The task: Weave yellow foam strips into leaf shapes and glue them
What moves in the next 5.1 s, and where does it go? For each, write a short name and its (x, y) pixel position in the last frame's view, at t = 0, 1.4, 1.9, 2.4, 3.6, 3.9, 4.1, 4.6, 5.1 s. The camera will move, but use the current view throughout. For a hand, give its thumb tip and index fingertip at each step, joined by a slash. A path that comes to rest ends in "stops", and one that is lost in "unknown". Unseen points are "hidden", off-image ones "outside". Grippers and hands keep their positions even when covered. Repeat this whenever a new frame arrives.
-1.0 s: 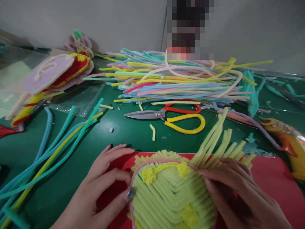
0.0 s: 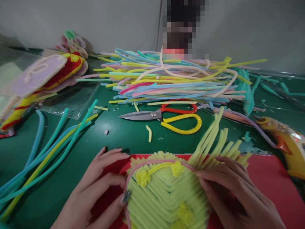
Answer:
yellow-green woven fan with pink rim and handle: (168, 204) (168, 199) (173, 200) (176, 206) (168, 213) (170, 213) (172, 220) (170, 225) (170, 225)
left hand: (120, 189)/(125, 187) (138, 208)/(161, 198) unknown
right hand: (206, 180)/(199, 176) (202, 180)/(188, 169) (203, 184)/(187, 168) (201, 181)/(188, 166) (222, 167)/(206, 163) (224, 165)/(208, 164) (279, 198)/(266, 187) outside/(301, 164) outside

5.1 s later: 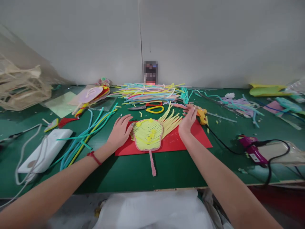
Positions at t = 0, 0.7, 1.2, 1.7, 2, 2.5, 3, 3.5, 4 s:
orange marker pen with clear cap: (179, 106) (179, 106) (179, 106) (179, 106) (178, 102) (183, 89) (179, 101) (173, 119) (178, 114)
left hand: (132, 124)/(134, 118) (132, 124)/(134, 118) (127, 122)/(131, 114) (122, 120)/(125, 113) (120, 119)/(125, 115) (118, 119)/(123, 114) (149, 132)/(144, 136) (148, 139)/(147, 134) (160, 139)/(160, 127)
right hand: (195, 108)/(187, 107) (195, 108)/(186, 109) (186, 106)/(184, 106) (178, 102)/(176, 104) (171, 105)/(172, 101) (177, 89)/(180, 94) (151, 126)/(149, 127) (163, 116)/(163, 115) (164, 107)/(159, 114)

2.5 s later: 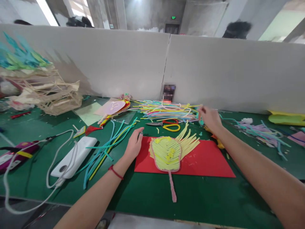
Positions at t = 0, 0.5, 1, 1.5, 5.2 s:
orange marker pen with clear cap: (202, 111) (201, 123) (199, 141) (200, 136) (195, 155)
left hand: (142, 134)/(145, 129) (175, 152)/(168, 154) (173, 158)/(171, 153) (181, 159)/(180, 146) (171, 161)/(175, 151)
right hand: (197, 111)/(198, 115) (178, 146)/(174, 146) (189, 138)/(188, 136) (186, 128)/(180, 133) (187, 147)/(186, 144)

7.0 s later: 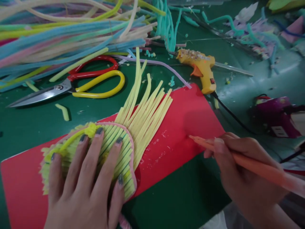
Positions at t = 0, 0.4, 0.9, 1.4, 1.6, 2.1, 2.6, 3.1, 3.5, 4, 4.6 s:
orange marker pen with clear cap: hidden (276, 170) (280, 191) (170, 112) (154, 106) (172, 135) (167, 216) outside outside hidden outside
left hand: (125, 178)/(121, 145) (118, 179)/(119, 145) (119, 179)/(121, 146) (124, 180)/(122, 147) (124, 180)/(122, 147) (124, 179)/(122, 146) (123, 179)/(121, 147) (123, 179)/(122, 146) (122, 179)/(122, 146) (125, 182)/(121, 149) (118, 172)/(124, 150)

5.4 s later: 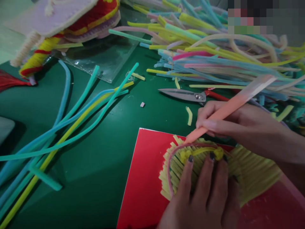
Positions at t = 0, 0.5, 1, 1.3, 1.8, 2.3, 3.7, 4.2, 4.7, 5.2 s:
orange marker pen with clear cap: (230, 107) (264, 114) outside (274, 111) (244, 115) (285, 125) (281, 119) (256, 122) outside outside
left hand: (230, 200)/(233, 182) (229, 201)/(229, 180) (222, 200)/(231, 179) (225, 197)/(231, 181) (230, 197)/(230, 179) (226, 200)/(229, 179) (229, 196)/(231, 179) (230, 196)/(228, 179) (220, 199)/(227, 178) (220, 201)/(229, 177)
right hand: (197, 121)/(200, 130) (221, 122)/(222, 134) (252, 123)/(240, 135) (213, 128)/(205, 142) (205, 126)/(200, 137) (237, 129)/(229, 141) (217, 128)/(206, 141) (219, 125)/(218, 140) (260, 139)/(254, 150) (279, 159)/(272, 162)

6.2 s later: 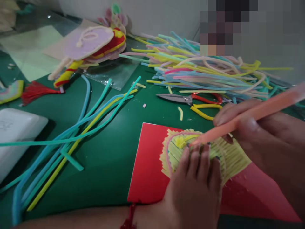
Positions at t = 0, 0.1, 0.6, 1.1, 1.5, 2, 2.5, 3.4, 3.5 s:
orange marker pen with clear cap: (233, 116) (226, 113) (158, 136) (151, 128) (162, 115) (190, 105) (183, 116) (160, 124) (165, 117)
left hand: (222, 187)/(216, 158) (226, 193)/(218, 159) (222, 188)/(219, 160) (222, 191)/(216, 158) stops

